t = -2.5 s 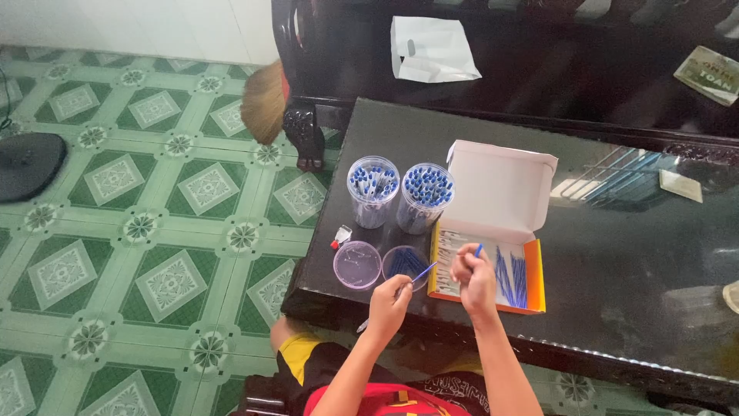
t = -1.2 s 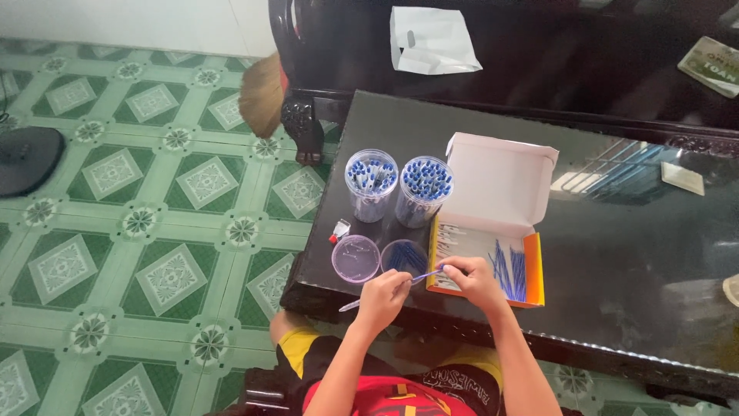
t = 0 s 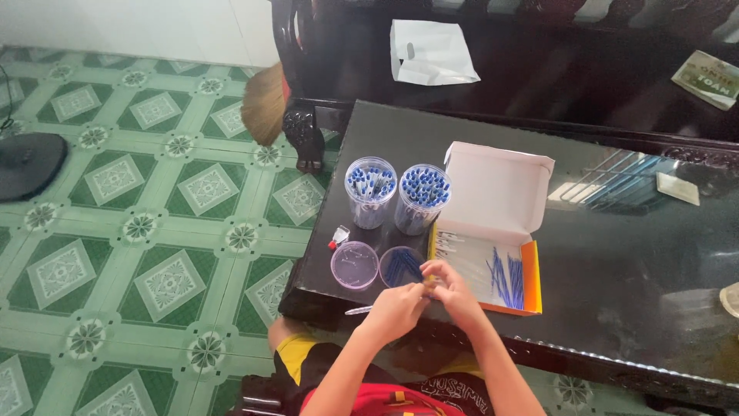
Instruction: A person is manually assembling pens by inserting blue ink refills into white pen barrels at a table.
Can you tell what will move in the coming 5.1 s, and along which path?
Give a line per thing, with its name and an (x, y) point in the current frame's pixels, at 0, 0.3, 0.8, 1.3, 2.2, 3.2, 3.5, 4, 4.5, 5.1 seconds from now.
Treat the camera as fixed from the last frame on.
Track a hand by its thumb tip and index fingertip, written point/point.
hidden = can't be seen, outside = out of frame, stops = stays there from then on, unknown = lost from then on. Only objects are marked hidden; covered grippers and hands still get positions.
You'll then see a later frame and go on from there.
white pen barrel: (385, 304) (387, 303) (390, 303) (404, 304) (420, 303) (442, 288) (436, 281) (435, 300) (441, 304) (445, 310)
blue pen plunger: hidden hidden hidden (445, 287) (469, 292) (486, 276) (481, 269) (484, 293) (494, 298) (495, 303)
left hand: (426, 301)/(421, 299) (425, 299)/(422, 300) (426, 298)/(425, 293) (428, 297)/(441, 287) (446, 303)/(455, 292) (441, 296)/(438, 294) (427, 287)/(429, 286) (424, 304)/(423, 304) (430, 309)/(423, 316) (433, 314)/(422, 326)
right hand: (435, 296)/(421, 275) (434, 296)/(434, 297) (435, 290)/(427, 289) (447, 292)/(441, 272) (480, 289)/(469, 284) (483, 278)/(476, 263) (484, 269)/(486, 269) (485, 294)/(487, 297) (495, 300)/(495, 306) (502, 301)/(487, 315)

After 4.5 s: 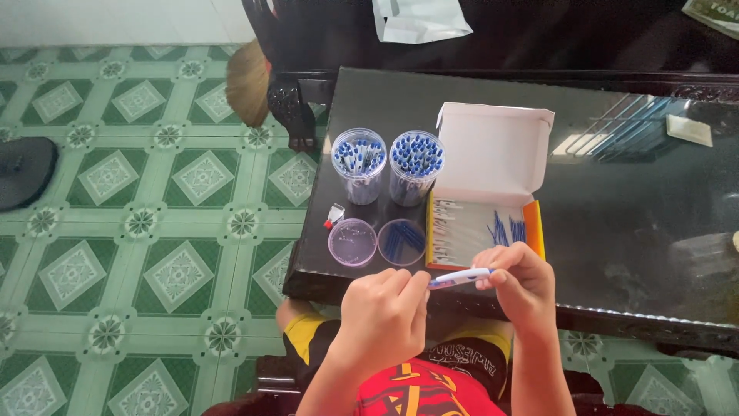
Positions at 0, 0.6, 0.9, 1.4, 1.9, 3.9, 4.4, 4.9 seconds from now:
white pen barrel: (436, 282) (441, 287) (442, 289) (439, 290) (445, 158) hidden hidden hidden
blue pen plunger: (492, 272) (493, 276) (493, 278) (494, 282) (492, 148) hidden hidden hidden
left hand: (425, 288)/(419, 296) (429, 293)/(418, 306) (427, 296)/(420, 307) (427, 295)/(416, 306) (363, 270)/(351, 255) (353, 253)/(344, 242) (361, 251)/(354, 238) (378, 249)/(374, 241)
right hand: (493, 273)/(493, 279) (500, 274)/(486, 288) (501, 274)/(486, 297) (505, 276)/(483, 299) (472, 134)/(478, 148) unknown

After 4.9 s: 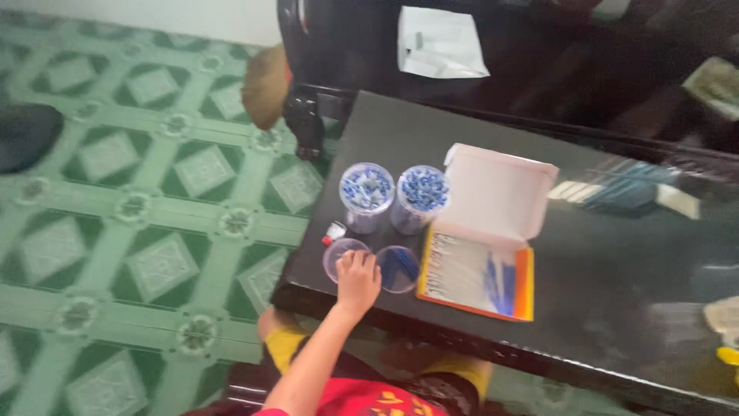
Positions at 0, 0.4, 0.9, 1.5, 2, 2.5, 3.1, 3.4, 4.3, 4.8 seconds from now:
white pen barrel: hidden hidden (463, 261) (427, 263) (413, 278) (415, 294) (412, 317) (409, 320) (389, 329) (398, 322)
left hand: (377, 267)/(374, 258) (400, 270)/(399, 257) (366, 263)/(360, 252) (360, 259)/(359, 248) (400, 267)/(405, 262) (397, 273)/(405, 275) (411, 279)/(413, 269) (408, 285)/(412, 277) (399, 289)/(408, 295) (416, 296)/(422, 297)
right hand: (644, 307)/(631, 283) (449, 271)/(453, 260) (464, 274)/(469, 270) (427, 268)/(422, 247) (407, 276)/(398, 259) (409, 290)/(401, 275) (403, 289)/(401, 289) (399, 295)/(401, 300) (503, 280)/(504, 285) (496, 266)/(494, 266)

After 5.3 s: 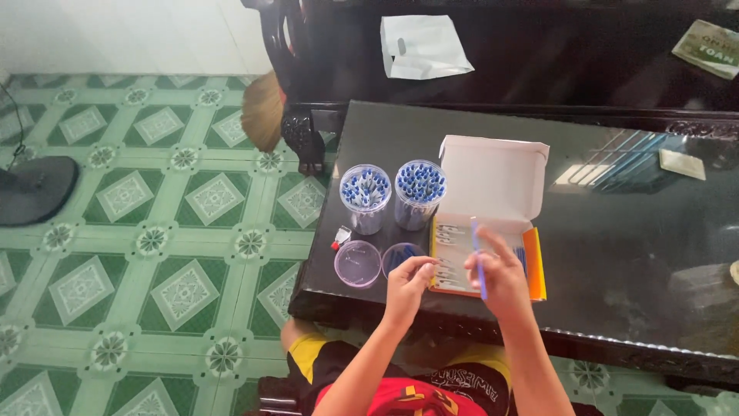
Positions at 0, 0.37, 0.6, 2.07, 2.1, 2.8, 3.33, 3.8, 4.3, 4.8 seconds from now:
white pen barrel: (416, 294) (417, 297) (412, 293) (387, 328) (386, 327) (370, 315) (370, 317) (380, 316) (379, 315) (363, 311)
blue ink refill: (479, 261) (485, 249) (480, 249) (401, 267) (400, 267) (381, 263) (387, 266) (410, 270) (415, 277) (420, 285)
blue pen plunger: hidden hidden hidden hidden hidden hidden (420, 243) (435, 242) (437, 264) (447, 277)
left hand: (431, 265)/(439, 260) (428, 261)/(436, 260) (434, 268)/(441, 265) (399, 289)/(407, 290) (397, 289)/(405, 289) (376, 288)/(387, 288) (380, 288)/(390, 289) (398, 293)/(406, 293) (401, 295)/(408, 295) (399, 297)/(402, 296)
right hand: (478, 261)/(481, 235) (478, 254)/(463, 251) (476, 249)/(459, 250) (462, 241)/(461, 236) (459, 241)/(458, 235) (412, 261)/(414, 253) (413, 245)/(409, 243) (435, 243)/(428, 238) (443, 266)/(424, 254) (451, 275)/(438, 280)

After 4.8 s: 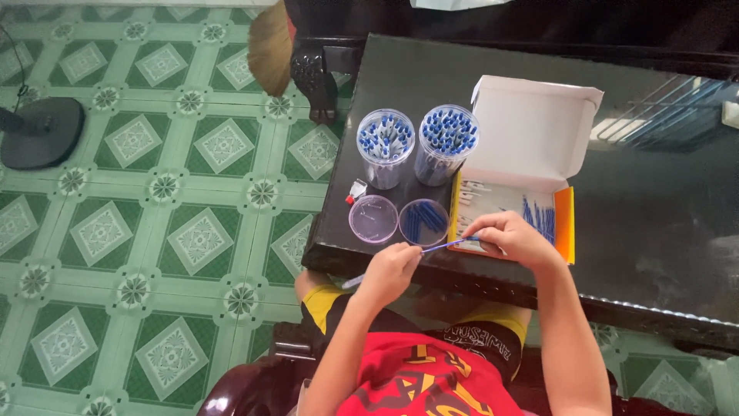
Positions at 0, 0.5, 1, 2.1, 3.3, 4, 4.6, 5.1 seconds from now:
white pen barrel: (381, 268) (383, 262) (403, 265) (402, 286) (448, 253) (447, 270) (438, 274) (441, 266)
left hand: (419, 256)/(422, 255) (422, 260)/(424, 258) (426, 262)/(445, 237) (438, 278)/(450, 240) (434, 201)/(447, 208) (429, 217)/(414, 229) (424, 222)/(402, 231) (423, 213)/(413, 226)
right hand: (478, 236)/(463, 240) (469, 253)/(461, 243) (450, 256)/(445, 254) (443, 242)/(444, 216) (449, 274)/(429, 283) (454, 299)/(434, 306) (446, 301)/(431, 306) (450, 295)/(435, 308)

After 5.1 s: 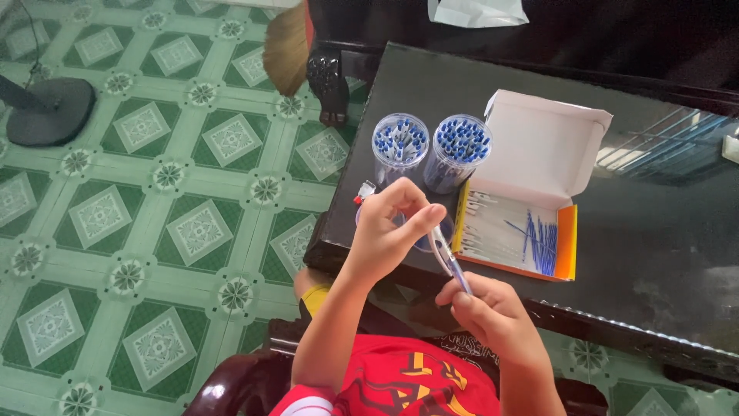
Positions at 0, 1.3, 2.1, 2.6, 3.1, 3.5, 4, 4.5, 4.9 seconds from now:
white pen barrel: (451, 263) (446, 286) (457, 312) (466, 309) (456, 287) (460, 288) (458, 291) (461, 304) (462, 300)
left hand: (441, 209)/(429, 222) (422, 249)/(428, 246) (414, 276)/(433, 280) (429, 265)/(450, 270) (433, 235)/(425, 243) (437, 239)/(441, 245) (434, 248)/(443, 250) (433, 261)/(443, 263) (433, 256)/(445, 260)
right hand: (457, 293)/(441, 306) (456, 314)/(438, 328) (474, 333)/(456, 356) (468, 335)/(458, 357) (460, 314)/(446, 328) (465, 318)/(448, 332) (469, 323)/(449, 342) (476, 333)/(456, 354) (473, 331)/(454, 351)

